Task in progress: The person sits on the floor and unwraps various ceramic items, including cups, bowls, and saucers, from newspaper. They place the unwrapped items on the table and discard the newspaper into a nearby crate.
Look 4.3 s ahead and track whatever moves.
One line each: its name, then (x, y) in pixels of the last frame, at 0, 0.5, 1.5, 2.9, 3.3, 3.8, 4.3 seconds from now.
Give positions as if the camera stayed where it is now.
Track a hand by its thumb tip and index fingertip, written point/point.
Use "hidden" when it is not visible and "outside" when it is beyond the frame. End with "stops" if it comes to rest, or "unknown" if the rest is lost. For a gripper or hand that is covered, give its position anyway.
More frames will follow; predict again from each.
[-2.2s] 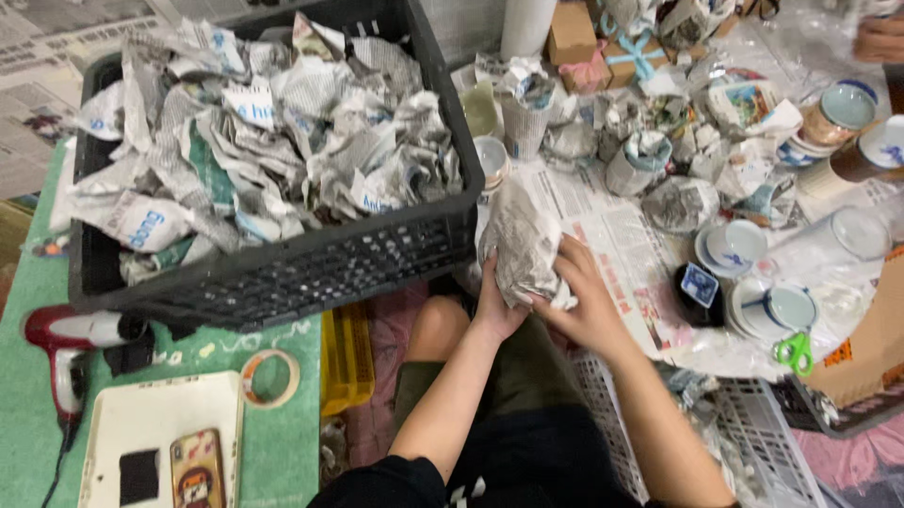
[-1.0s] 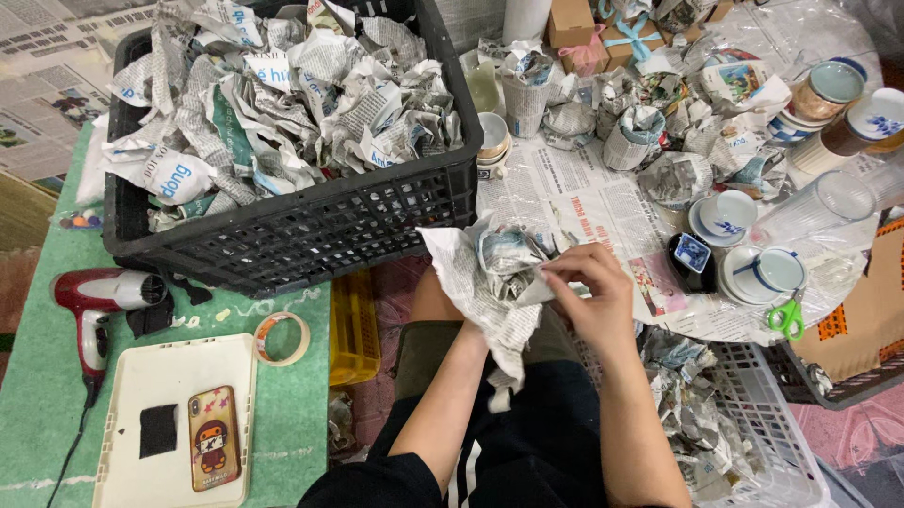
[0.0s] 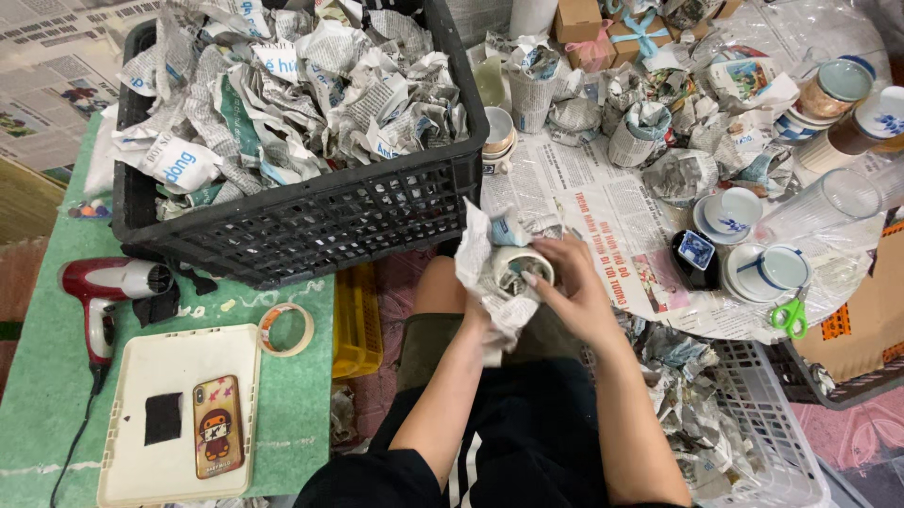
cream ceramic cup: (523, 271) (517, 277) (508, 249) (501, 238) (497, 237) stops
torn newspaper cup wrapper: (490, 279) (463, 279) (428, 123) hidden hidden hidden hidden
small newspaper wad: (520, 278) (533, 290) (521, 248) (501, 242) (499, 239) (442, 111) hidden
left hand: (489, 257)/(514, 251) (480, 262)/(497, 253) (436, 110)/(417, 126) (481, 247)/(485, 229) (488, 245)/(483, 234) (433, 142)/(422, 134) (473, 120)/(461, 144)
right hand: (530, 281)/(544, 240) (541, 277)/(541, 248) (531, 242)/(515, 231) (472, 255)/(513, 217) (472, 249)/(507, 215) (471, 247)/(515, 212) (467, 247)/(509, 207)

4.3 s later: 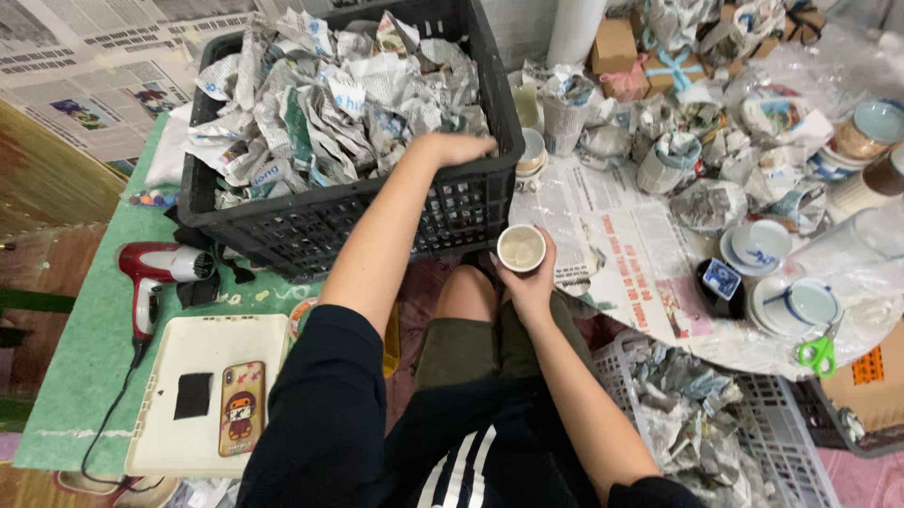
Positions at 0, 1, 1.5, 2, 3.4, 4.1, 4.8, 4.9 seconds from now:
cream ceramic cup: (521, 250) (584, 194) (567, 161) stops
large newspaper glass wrapper: (564, 116) (564, 116) (564, 116) (567, 98) (572, 294) (572, 297) (604, 297) (607, 296)
left hand: (509, 140)/(495, 162) (559, 195)/(553, 186) (544, 188)/(547, 186) (559, 196)/(564, 194) (582, 314)/(560, 284) (517, 292)/(539, 286) (500, 279)/(532, 284) (498, 277)/(528, 278)
right hand: (495, 259)/(538, 224) (564, 192)/(598, 167) (557, 158)/(588, 124) (547, 104)/(595, 41) (614, 293)/(598, 269) (627, 300)/(620, 282) (683, 282)/(671, 277) (686, 279)/(674, 274)

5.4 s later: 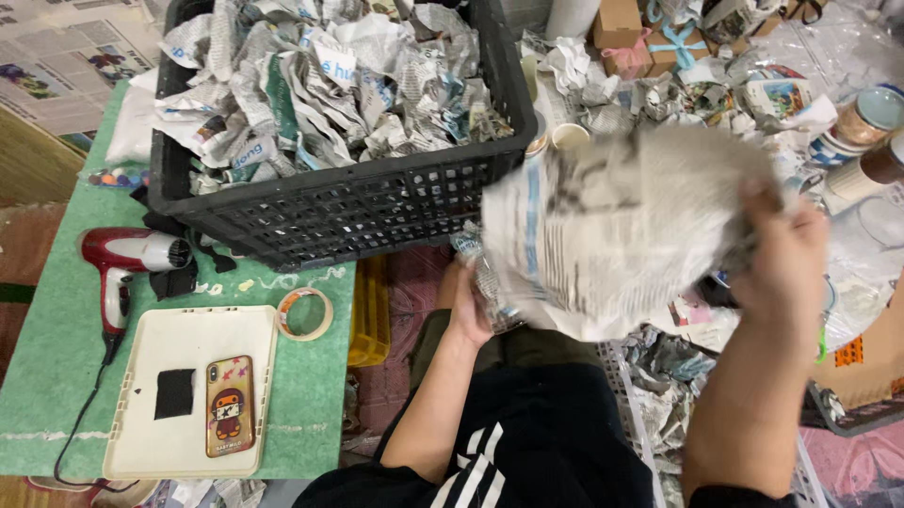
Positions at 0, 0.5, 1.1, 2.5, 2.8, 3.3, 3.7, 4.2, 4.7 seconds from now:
clear drinking glass: (490, 294) (500, 277) (493, 276) (521, 278) (512, 281) (515, 273) (510, 274) (500, 270) (566, 269)
large newspaper glass wrapper: (621, 229) (470, 41) (453, 102) hidden hidden hidden hidden hidden hidden
rolled newspaper stuffing: (503, 267) (490, 260) (482, 258) (568, 275) (584, 268) (600, 129) (461, 90) (457, 106) hidden
left hand: (466, 259)/(511, 257) (474, 251)/(504, 242) (465, 248)/(494, 240) (541, 303)/(521, 252) (539, 301)/(513, 251) (542, 292)/(510, 248) (533, 293)/(505, 250) (527, 287)/(495, 246) (572, 283)/(556, 237)
right hand: (750, 191)/(748, 192) outside (462, 130)/(466, 123) (611, 281)/(618, 272) (641, 262)/(645, 257) (634, 170)/(683, 137) (480, 116)/(477, 105) (460, 115)/(463, 97) (557, 297)/(571, 230)

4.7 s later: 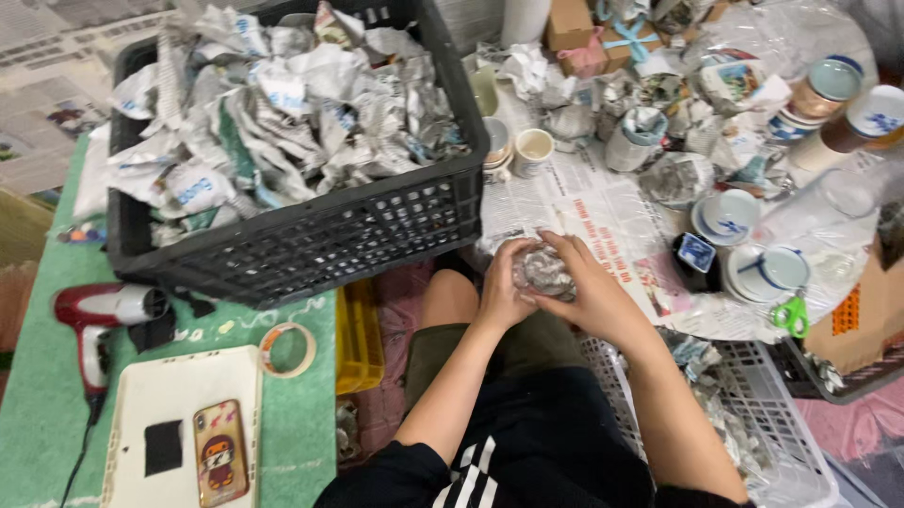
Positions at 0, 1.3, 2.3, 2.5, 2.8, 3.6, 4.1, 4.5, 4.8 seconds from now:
clear drinking glass: (542, 271) (534, 94) (523, 104) stops
crumpled newspaper bowl wrapper: hidden (580, 76) (570, 63) (587, 89) (570, 210) (541, 297) (542, 297) (529, 300) (532, 304)
left hand: (550, 284)/(527, 241) (547, 183)/(541, 155) (548, 180)/(540, 156) (547, 178)/(538, 150) (562, 224)/(553, 187) (532, 300)/(528, 287) (531, 300)/(524, 290) (512, 302)/(507, 299) (524, 314)/(500, 275)
right hand: (533, 302)/(538, 234) (521, 113)/(527, 61) (554, 86)/(566, 66) (569, 132)/(580, 119) (559, 246)/(582, 217) (557, 296)/(559, 286) (556, 299)/(558, 287) (544, 309)/(546, 289) (567, 300)/(555, 293)

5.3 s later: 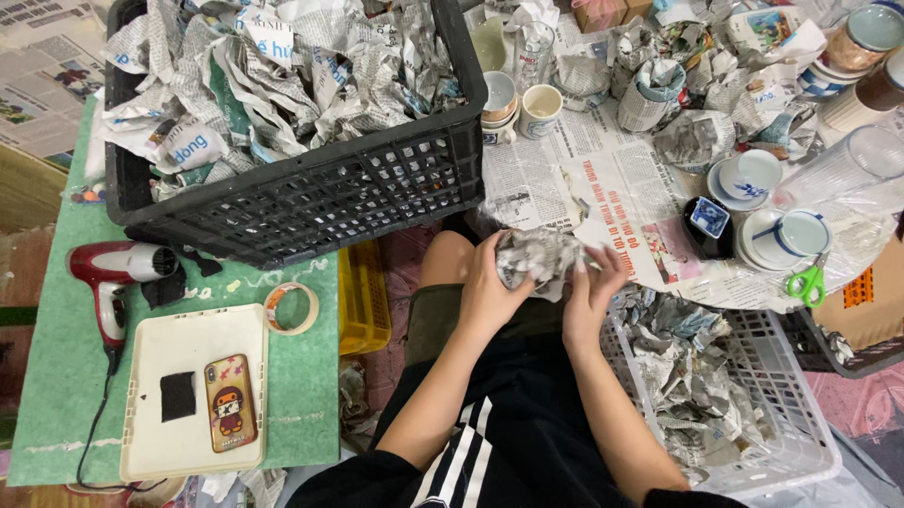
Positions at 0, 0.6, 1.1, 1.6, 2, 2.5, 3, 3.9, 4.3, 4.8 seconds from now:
small red bowl with cream inside: hidden hidden (529, 270) (531, 268) (558, 257) (574, 245) (542, 253) (574, 245) (579, 251) (575, 192)
crumpled newspaper bowl wrapper: (537, 261) (537, 268) (513, 267) (531, 266) (510, 272) (428, 70) hidden hidden hidden hidden
left hand: (527, 279)/(498, 234) (538, 282)/(501, 235) (487, 268)/(482, 247) (511, 269)/(499, 264) (505, 268)/(495, 239) (383, 120)/(402, 77) (466, 91)/(454, 93) (535, 215)/(543, 175) (559, 238)/(565, 215) (553, 193)/(547, 174)
right hand: (580, 267)/(607, 248) (543, 286)/(570, 262) (571, 275)/(567, 262) (553, 267)/(560, 266) (576, 251)/(565, 251) (594, 238)/(576, 236) (562, 241)/(550, 236) (597, 247)/(600, 235) (599, 269)/(605, 237) (593, 197)/(589, 180)

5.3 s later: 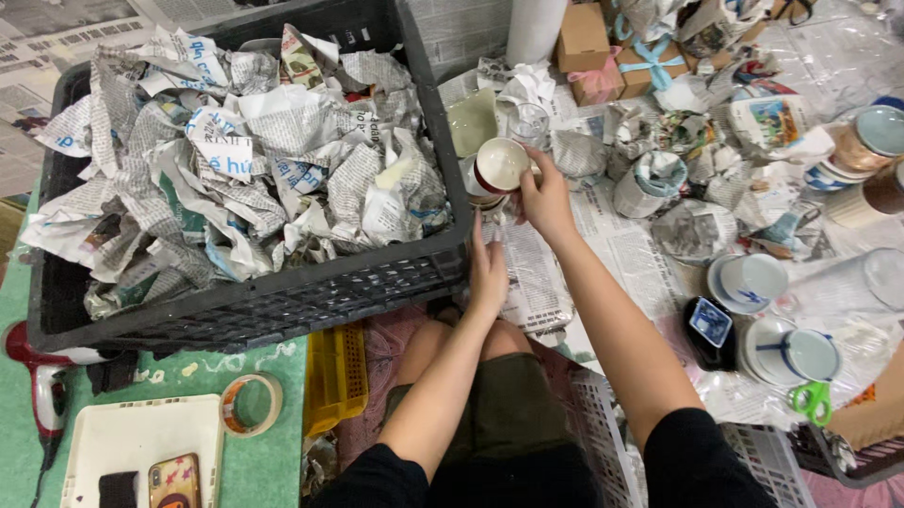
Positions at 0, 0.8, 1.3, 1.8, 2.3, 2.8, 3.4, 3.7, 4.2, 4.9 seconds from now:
small red bowl with cream inside: (500, 167) (483, 170) stops
white ceramic saucer: hidden hidden hidden hidden hidden hidden hidden hidden (550, 366) (594, 374)
newspaper saucer wrapper: (576, 154) (576, 154) (576, 154) (572, 149) (591, 122) (598, 264) (561, 352) (548, 353) (531, 347) (525, 367)
left hand: (496, 238)/(478, 214) (499, 219)/(473, 196) (524, 245)/(498, 205) (561, 252)/(565, 238) (557, 256)/(562, 245) (518, 265)/(529, 250) (531, 353)/(529, 335) (490, 354)/(511, 336) (513, 361)/(510, 333) (472, 336)/(491, 329)
right hand: (524, 173)/(521, 149) (502, 165)/(501, 145) (579, 175)/(587, 159) (549, 179)/(568, 121) (587, 139)/(594, 96) (631, 276)/(608, 248) (583, 373)/(603, 342) (615, 404)/(621, 396) (576, 397)/(592, 377) (620, 386)/(612, 365)

